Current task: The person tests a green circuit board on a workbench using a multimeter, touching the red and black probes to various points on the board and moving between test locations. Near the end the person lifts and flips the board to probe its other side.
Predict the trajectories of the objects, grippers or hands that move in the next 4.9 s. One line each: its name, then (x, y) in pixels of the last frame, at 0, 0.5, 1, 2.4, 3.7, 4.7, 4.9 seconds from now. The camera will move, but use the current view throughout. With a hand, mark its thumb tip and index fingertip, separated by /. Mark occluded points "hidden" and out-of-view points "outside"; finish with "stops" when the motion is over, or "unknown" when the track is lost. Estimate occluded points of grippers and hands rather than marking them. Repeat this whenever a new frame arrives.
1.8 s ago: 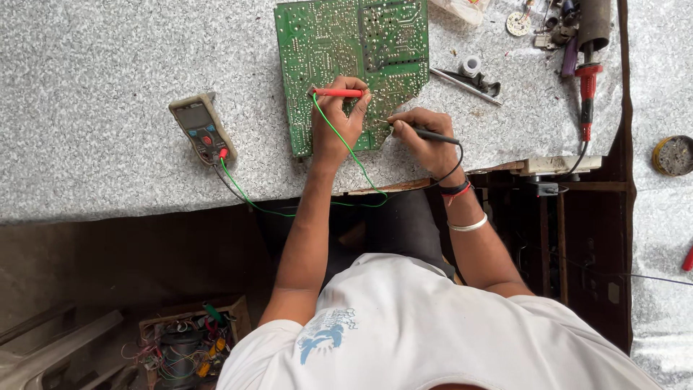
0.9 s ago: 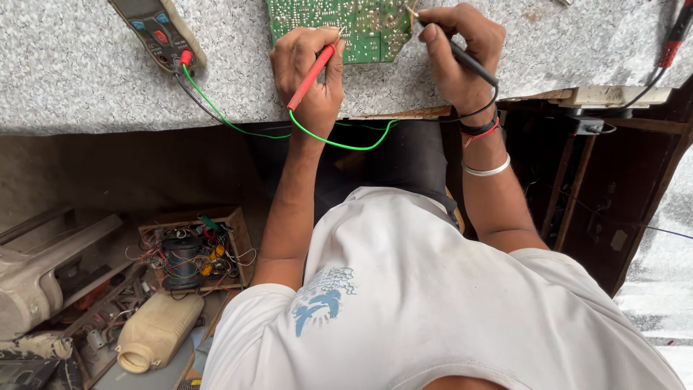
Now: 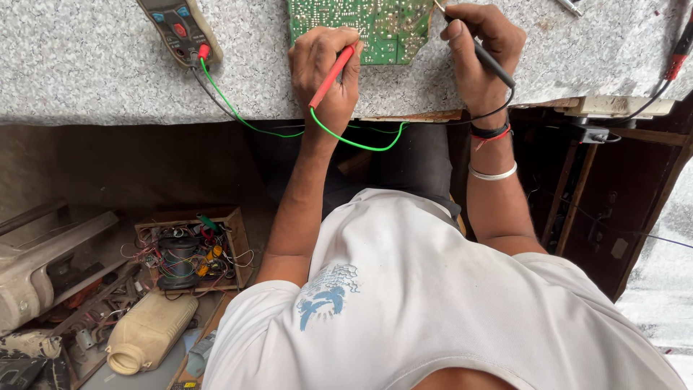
black multimeter probe: (484, 56) (487, 56) (509, 53) (484, 50) (494, 52) (471, 66) (481, 59)
right hand: (451, 22)/(449, 12) (451, 21)/(449, 10) (488, 9)/outside (462, 17)/outside (469, 14)/(485, 4) (427, 49)/(438, 44) (433, 38)/(442, 36)

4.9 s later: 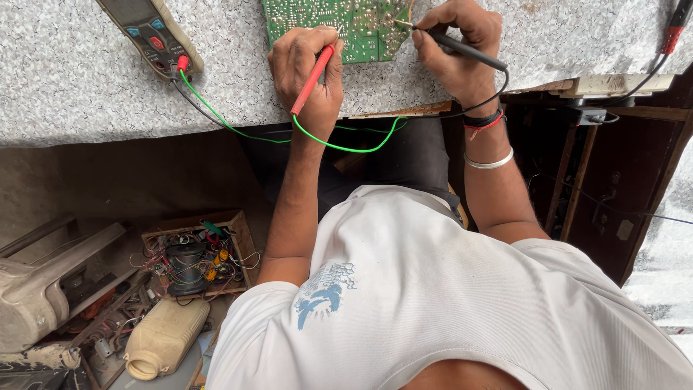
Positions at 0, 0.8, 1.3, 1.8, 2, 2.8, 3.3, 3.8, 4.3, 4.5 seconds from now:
red multimeter probe: (312, 79) (312, 80) (311, 80) (312, 78) (312, 77) (372, 50) (370, 56) (361, 58) (369, 58) (369, 52)
black multimeter probe: (463, 49) (464, 48) (464, 45) (463, 50) (464, 48) (457, 45) (461, 33) (455, 45) (441, 60) (440, 63)
left hand: (345, 41)/(333, 36) (344, 40)/(332, 34) (343, 40)/(331, 35) (342, 38)/(332, 33) (342, 39)/(332, 34) (389, 17)/outside (389, 19)/(389, 0) (385, 20)/(389, 3) (397, 34)/(395, 19) (399, 42)/(383, 21)
right hand: (413, 31)/(422, 28) (418, 24)/(422, 21) (424, 14)/(425, 14) (423, 18)/(425, 15) (426, 17)/(426, 16) (417, 16)/(423, 7) (431, 0)/outside (418, 13)/outside (406, 27)/(409, 9) (404, 33)/(404, 14)

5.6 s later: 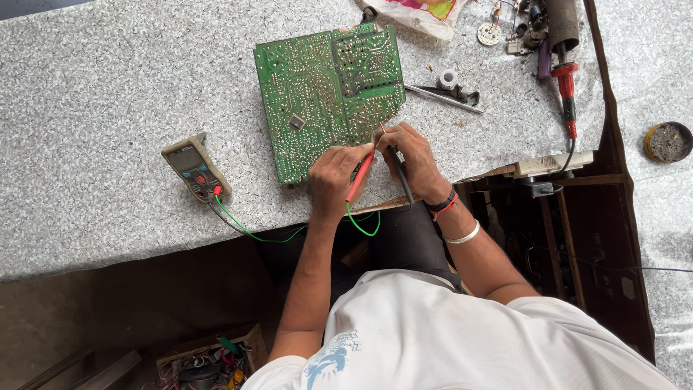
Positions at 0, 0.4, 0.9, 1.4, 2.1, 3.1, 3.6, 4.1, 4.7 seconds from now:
red multimeter probe: (360, 178) (355, 171) (357, 174) (348, 169) (349, 169) (348, 168) (348, 155) (349, 160) (306, 150)
black multimeter probe: (400, 173) (402, 174) (407, 173) (406, 178) (418, 169) (413, 176) (404, 184) (409, 181) (427, 152)
left hand: (371, 159)/(369, 144) (375, 158)/(370, 148) (375, 159)/(362, 152) (376, 158)/(361, 156) (378, 162)/(367, 153) (373, 160)/(365, 149) (370, 149)/(361, 143) (361, 144)/(356, 131) (324, 135)/(317, 123)
right hand: (389, 155)/(382, 145) (391, 155)/(384, 149) (380, 153)/(385, 148) (375, 161)/(380, 152) (376, 157)/(389, 148) (377, 167)/(386, 157) (376, 172)/(382, 159) (375, 163)/(387, 153) (405, 121)/(393, 111)

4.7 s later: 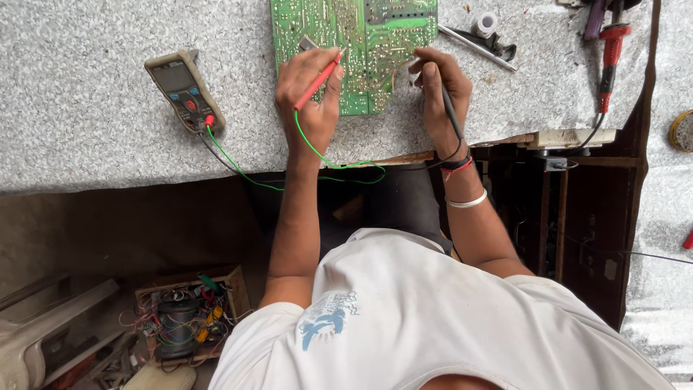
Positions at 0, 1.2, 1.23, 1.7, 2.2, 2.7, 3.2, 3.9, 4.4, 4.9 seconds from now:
red multimeter probe: (317, 83) (335, 103) (334, 105) (335, 105) (333, 106) (333, 107) (334, 107) (335, 114) stops
black multimeter probe: (448, 105) (433, 115) (431, 116) (430, 119) (431, 121) (435, 116) (431, 116) (432, 118) (435, 113) (418, 127)
left hand: (340, 68)/(334, 52) (343, 80)/(341, 61) (342, 80)/(341, 61) (341, 82)/(342, 63) (341, 80)/(341, 64) (341, 82)/(341, 65) (340, 81)/(341, 63) (339, 83)/(339, 68) stops
right hand: (433, 65)/(418, 52) (396, 99)/(397, 91) (397, 99)/(397, 91) (401, 98)/(399, 93) (401, 98)/(399, 95) (405, 94)/(402, 88) (403, 91)/(401, 85) (400, 103)/(397, 94) (406, 92)/(404, 80) (398, 114)/(391, 98)

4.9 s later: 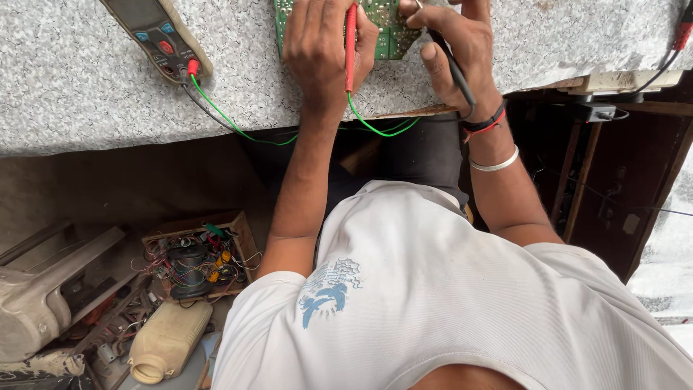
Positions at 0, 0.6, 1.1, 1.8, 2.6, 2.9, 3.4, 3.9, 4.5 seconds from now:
black multimeter probe: (454, 68) (458, 70) (468, 60) (472, 55) (464, 56) (470, 58) (471, 56) (463, 56) (459, 55)
right hand: (432, 52)/(421, 28) (426, 56)/(418, 25) (430, 30)/(428, 18) (426, 32)/(425, 24) (417, 32)/(418, 19) (422, 33)/(423, 25) (423, 30)/(422, 22) (417, 29)/(419, 17) (415, 30)/(417, 17)

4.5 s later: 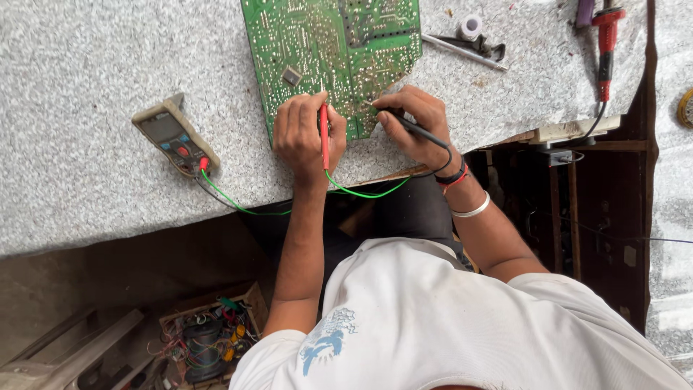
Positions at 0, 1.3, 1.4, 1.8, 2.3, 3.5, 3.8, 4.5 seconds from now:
red multimeter probe: (325, 136) (326, 135) (326, 136) (329, 136) (367, 115) (277, 116) (253, 116) (343, 125)
black multimeter probe: (418, 130) (446, 104) (453, 102) (451, 99) (453, 106) (438, 116) (438, 118) (452, 126)
green circuit board: (334, 52) (334, 52) (334, 52) (338, 53) (320, 56) (337, 90) (340, 87) (316, 82)
left hand: (327, 107)/(321, 94) (328, 106)/(323, 93) (328, 107)/(323, 94) (335, 104)/(329, 93) (388, 99)/(373, 56) unknown
right hand: (379, 116)/(379, 106) (420, 76)/(421, 57) (435, 70)/(434, 46) (433, 71)/(430, 44) (428, 75)/(422, 62) (397, 96)/(420, 81) (397, 96)/(418, 83) (415, 91)/(409, 77)

